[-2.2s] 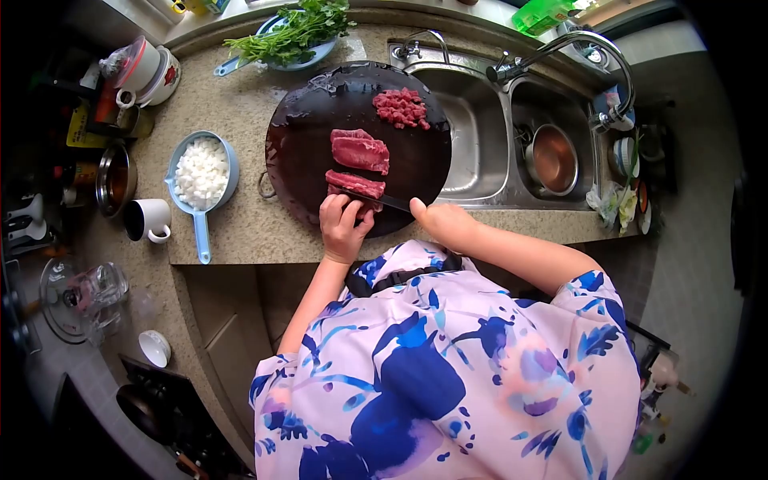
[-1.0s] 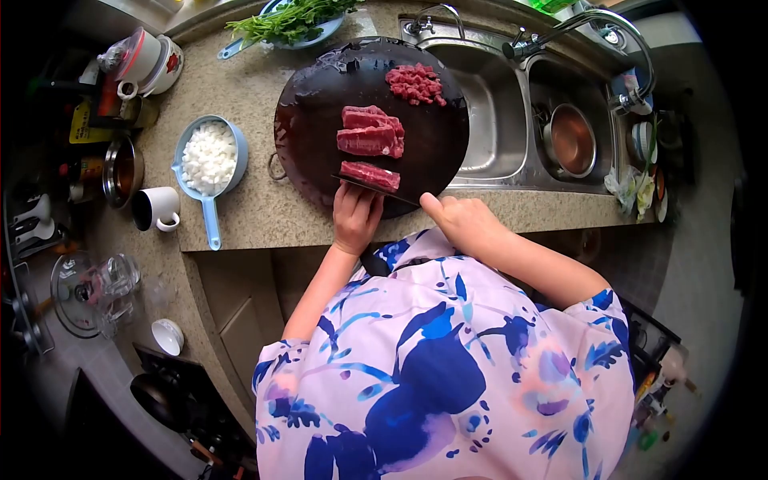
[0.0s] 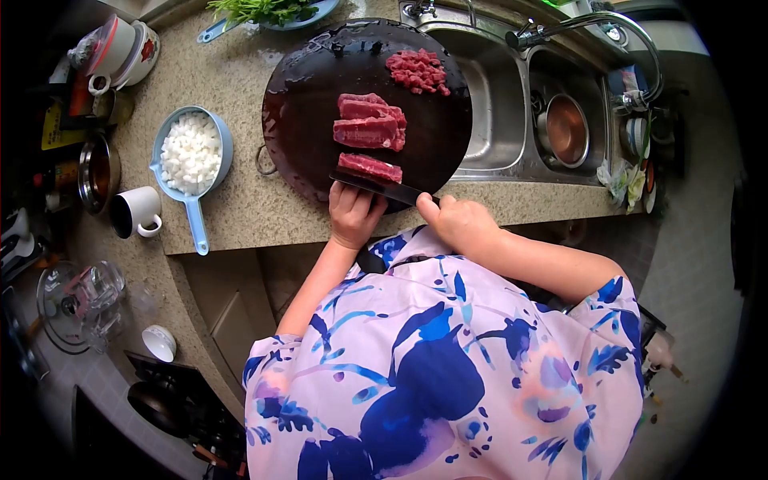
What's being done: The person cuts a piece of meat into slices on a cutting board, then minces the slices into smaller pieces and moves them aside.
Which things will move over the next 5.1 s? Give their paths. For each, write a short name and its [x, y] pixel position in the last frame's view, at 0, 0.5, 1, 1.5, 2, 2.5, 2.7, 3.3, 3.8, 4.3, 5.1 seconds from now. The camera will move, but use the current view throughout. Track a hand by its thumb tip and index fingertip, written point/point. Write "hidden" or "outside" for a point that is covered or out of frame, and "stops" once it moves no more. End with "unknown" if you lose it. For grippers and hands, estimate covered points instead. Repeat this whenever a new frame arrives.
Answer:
black-bladed kitchen knife: [384, 190] [375, 187] [364, 182] [359, 176] [354, 168] [344, 168] [376, 176] [382, 132] [345, 166] [380, 170] [393, 192]
right hand: [439, 220]/[428, 199] [431, 217]/[421, 198] [416, 213]/[408, 194] [413, 206]/[407, 191] [406, 195]/[402, 183] [396, 192]/[393, 180] [422, 203]/[419, 190] [435, 168]/[426, 151] [401, 189]/[393, 175] [435, 193]/[428, 180] [448, 215]/[440, 203]

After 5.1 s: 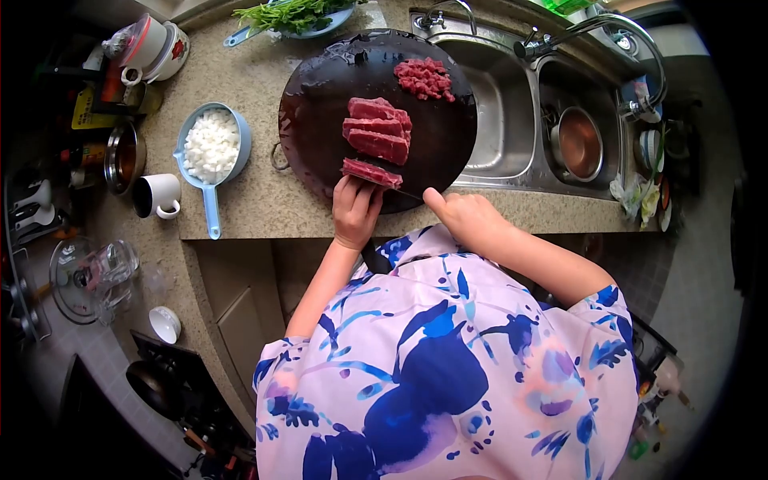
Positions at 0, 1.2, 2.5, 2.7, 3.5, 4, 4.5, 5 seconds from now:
black-bladed kitchen knife: [394, 190] [390, 192] [344, 165] [385, 185] [373, 161] [390, 163] [353, 168] [379, 170]
piece of raw red meat: [371, 176] [371, 174] [357, 164] [369, 172] stops
right hand: [446, 214]/[439, 202] [438, 218]/[434, 205] [389, 193]/[386, 181] [422, 205]/[418, 192] [426, 196]/[417, 178] [441, 202]/[436, 187] [399, 196]/[396, 184] [430, 196]/[426, 185]

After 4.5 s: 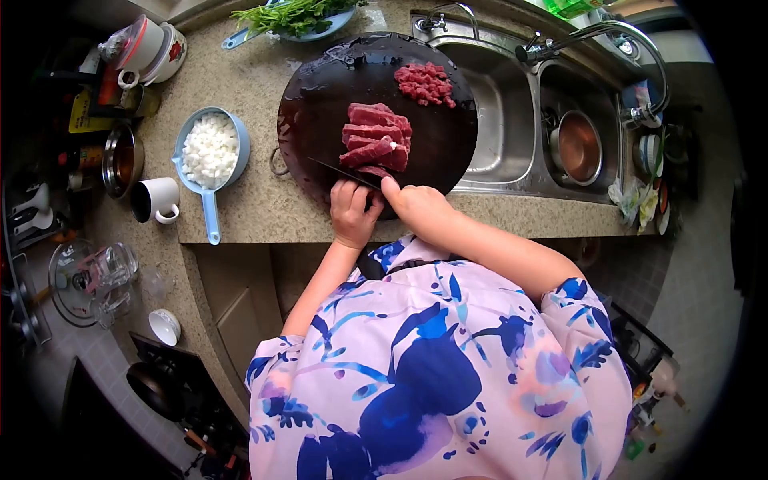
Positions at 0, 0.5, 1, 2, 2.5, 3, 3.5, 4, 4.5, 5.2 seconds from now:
black-bladed kitchen knife: [353, 175] [379, 177] [382, 171] [409, 188] [389, 191] [387, 196] [388, 195] [384, 195] [368, 184] [406, 199]
left hand: [378, 196]/[371, 184] [373, 193]/[367, 183] [372, 194]/[367, 184] [365, 200]/[360, 188] [365, 200]/[365, 191] [366, 198]/[366, 188] [366, 197]/[368, 185] [361, 193]/[366, 185] [356, 191]/[360, 180] [347, 188]/[343, 175]
right hand: [398, 203]/[396, 191] [429, 204]/[426, 192] [438, 199]/[434, 189] [449, 221]/[449, 210] [443, 229]/[439, 216] [438, 232]/[431, 218] [433, 227]/[431, 216] [427, 225]/[420, 208] [415, 216]/[410, 199] [442, 231]/[443, 216]

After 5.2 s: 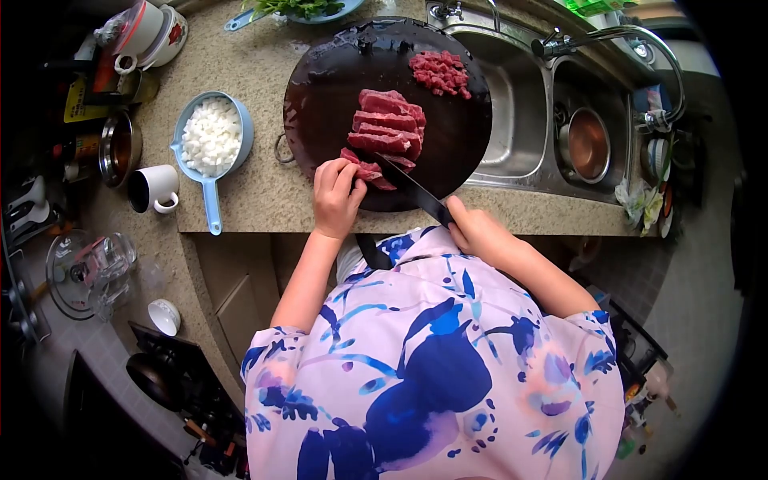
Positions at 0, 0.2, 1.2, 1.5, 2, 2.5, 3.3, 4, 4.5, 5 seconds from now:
black-bladed kitchen knife: [418, 192] [417, 192] [405, 196] [405, 195] [405, 196] [402, 189] [402, 194] [393, 156] [411, 185] [412, 187]
strip of raw red meat: [352, 158] [334, 154] [325, 151] stops
left hand: [357, 179]/[353, 166] [332, 163]/[323, 153] [381, 194]/[390, 183] [380, 193]/[388, 183] [382, 194]/[388, 184] [380, 194]/[389, 182] [379, 200]/[389, 190] stops
right hand: [453, 226]/[455, 211] [456, 228]/[456, 214] [459, 225]/[454, 214] [457, 224]/[454, 213] [454, 226]/[452, 214] [447, 218]/[442, 204] [443, 216]/[441, 206] [447, 192]/[442, 180] [462, 212]/[455, 199] [464, 215]/[459, 204]

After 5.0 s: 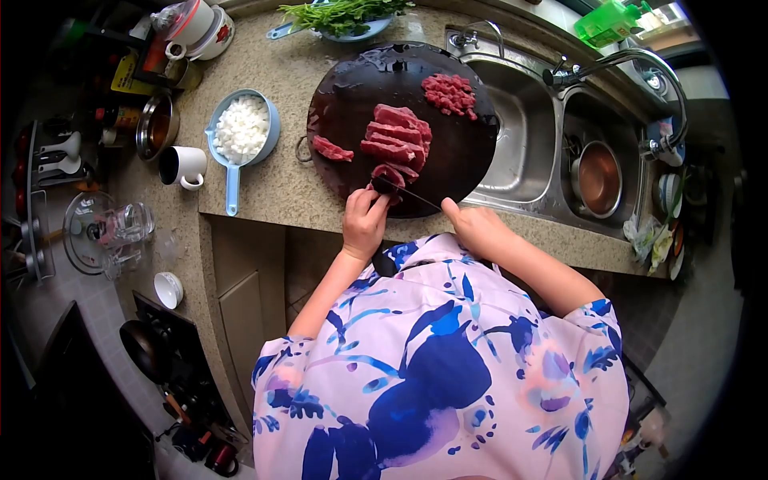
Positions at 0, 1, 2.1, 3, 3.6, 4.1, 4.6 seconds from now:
black-bladed kitchen knife: [413, 194] [409, 200] [432, 192] [410, 176] [401, 186] [383, 199] [383, 199]
strip of raw red meat: [332, 150] [332, 150] [330, 148] [357, 182] stops
left hand: [385, 205]/[388, 194] [373, 209]/[378, 200] [341, 165]/[339, 153] [360, 189]/[364, 180] [356, 202]/[361, 188] stops
right hand: [459, 226]/[455, 214] [455, 225]/[452, 213] [472, 223]/[470, 212] [449, 205]/[450, 192] [442, 218]/[445, 208] [430, 224]/[425, 214] [428, 222]/[423, 211]

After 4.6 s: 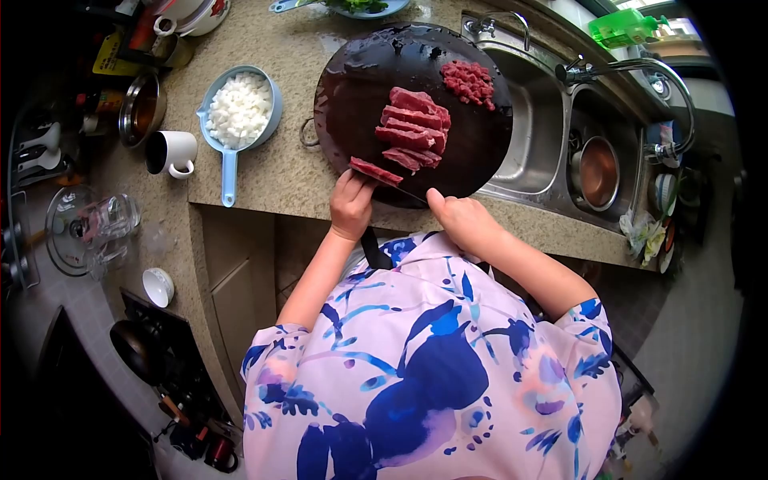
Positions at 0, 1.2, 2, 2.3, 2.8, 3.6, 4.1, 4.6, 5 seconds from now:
black-bladed kitchen knife: [398, 188] [350, 165] [405, 174] [396, 179] [391, 183] [399, 173] [478, 157] [435, 124] [436, 87]
pile of raw meat slices: [413, 128] [413, 128] [413, 128] [413, 128] [413, 128] [413, 128] [421, 131] [401, 112] [382, 81]
left hand: [363, 190]/[375, 174] [366, 190]/[375, 177] [368, 190]/[372, 179] [370, 188]/[375, 178] [367, 190]/[373, 179] [383, 195]/[383, 185] [410, 169]/[441, 116] [403, 145]/[411, 89] [390, 109]/[385, 53]
right hand: [446, 214]/[440, 203] [401, 194]/[396, 180] [455, 208]/[453, 195] [447, 205]/[445, 196] [441, 204]/[439, 196] [443, 209]/[442, 193] [486, 201]/[494, 183] [449, 166]/[457, 149] [450, 134]/[454, 121]

